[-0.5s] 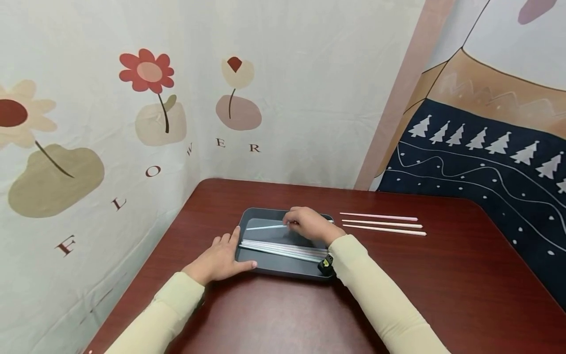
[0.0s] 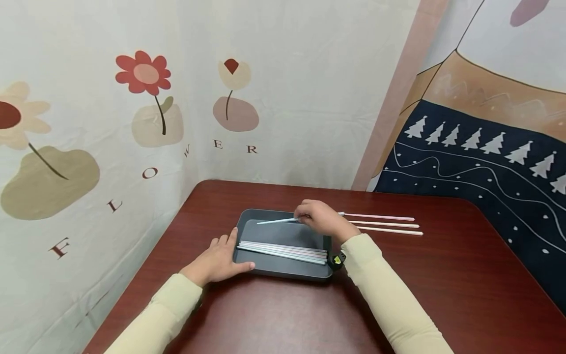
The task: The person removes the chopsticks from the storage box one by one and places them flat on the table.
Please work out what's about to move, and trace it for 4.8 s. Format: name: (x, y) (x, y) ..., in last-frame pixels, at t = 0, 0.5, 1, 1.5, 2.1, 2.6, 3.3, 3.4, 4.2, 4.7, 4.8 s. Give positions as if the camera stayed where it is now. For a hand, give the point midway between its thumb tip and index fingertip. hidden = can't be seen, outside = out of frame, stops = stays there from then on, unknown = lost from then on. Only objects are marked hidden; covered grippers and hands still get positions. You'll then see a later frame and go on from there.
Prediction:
light blue chopstick: (297, 218) (332, 219) (372, 225) (383, 234) (378, 233) stops
right hand: (289, 220) (326, 221) (361, 228) (374, 236) (370, 237) (369, 235) (367, 234) (365, 233) (324, 221) (294, 221) (290, 222)

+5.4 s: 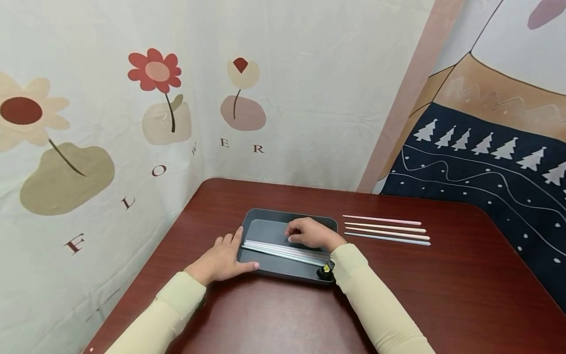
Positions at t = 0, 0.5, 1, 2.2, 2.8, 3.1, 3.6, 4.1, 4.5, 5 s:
light purple chopstick: hidden (284, 243) (287, 242) (287, 228) (314, 233) (340, 235) (376, 244) (390, 247) stops
right hand: (279, 238) (276, 246) (277, 244) (277, 229) (309, 227) (331, 229) (366, 238) (381, 245) stops

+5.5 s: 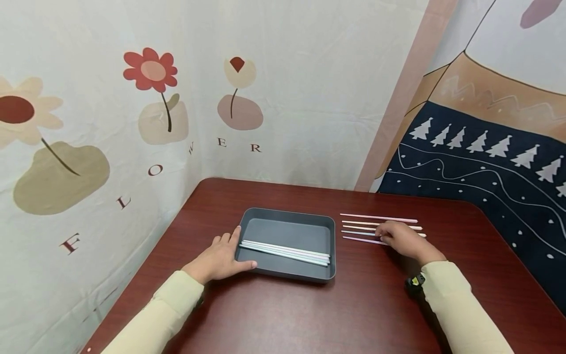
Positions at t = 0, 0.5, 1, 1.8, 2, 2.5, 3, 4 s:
light green chopstick: hidden hidden hidden hidden hidden (282, 243) (281, 242) (285, 231)
right hand: (372, 239) (330, 227) (294, 230) (272, 245) (272, 247) (273, 245) (271, 246) (275, 233)

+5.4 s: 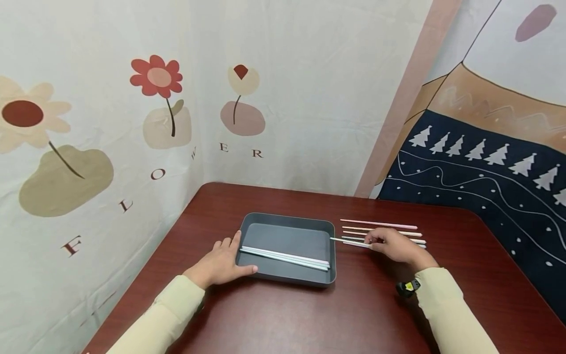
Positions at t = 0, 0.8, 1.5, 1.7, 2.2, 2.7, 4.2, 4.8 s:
light purple chopstick: (364, 245) (364, 245) (364, 245) (364, 245) (372, 243) (372, 243) (386, 248) (387, 249)
light green chopstick: (371, 246) (385, 255) (385, 258) stops
right hand: (361, 246) (374, 256) (374, 257) (373, 253) (370, 248) (368, 247) (382, 252) (383, 251)

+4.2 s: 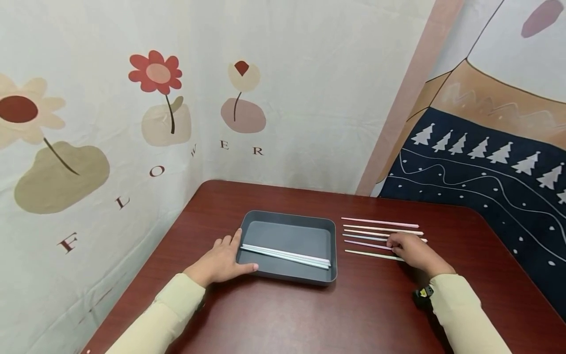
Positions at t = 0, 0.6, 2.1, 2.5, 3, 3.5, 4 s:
right hand: (383, 250) (384, 250) (281, 247) (278, 252) (277, 252) (275, 251) (277, 246)

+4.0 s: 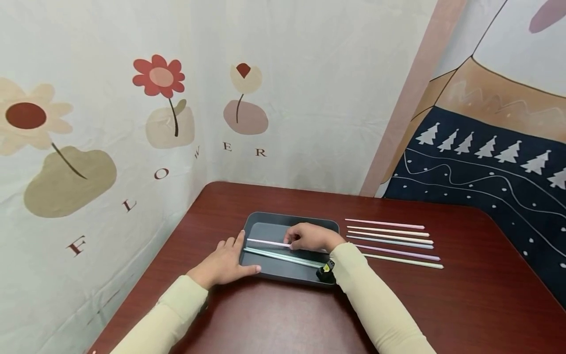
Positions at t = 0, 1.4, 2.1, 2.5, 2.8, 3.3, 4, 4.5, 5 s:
light pink chopstick: (289, 245) (340, 238) (393, 256) (396, 266) stops
right hand: (280, 247) (332, 240) (383, 257) (386, 267) (389, 267) (391, 271) (389, 270) (381, 261) (336, 241)

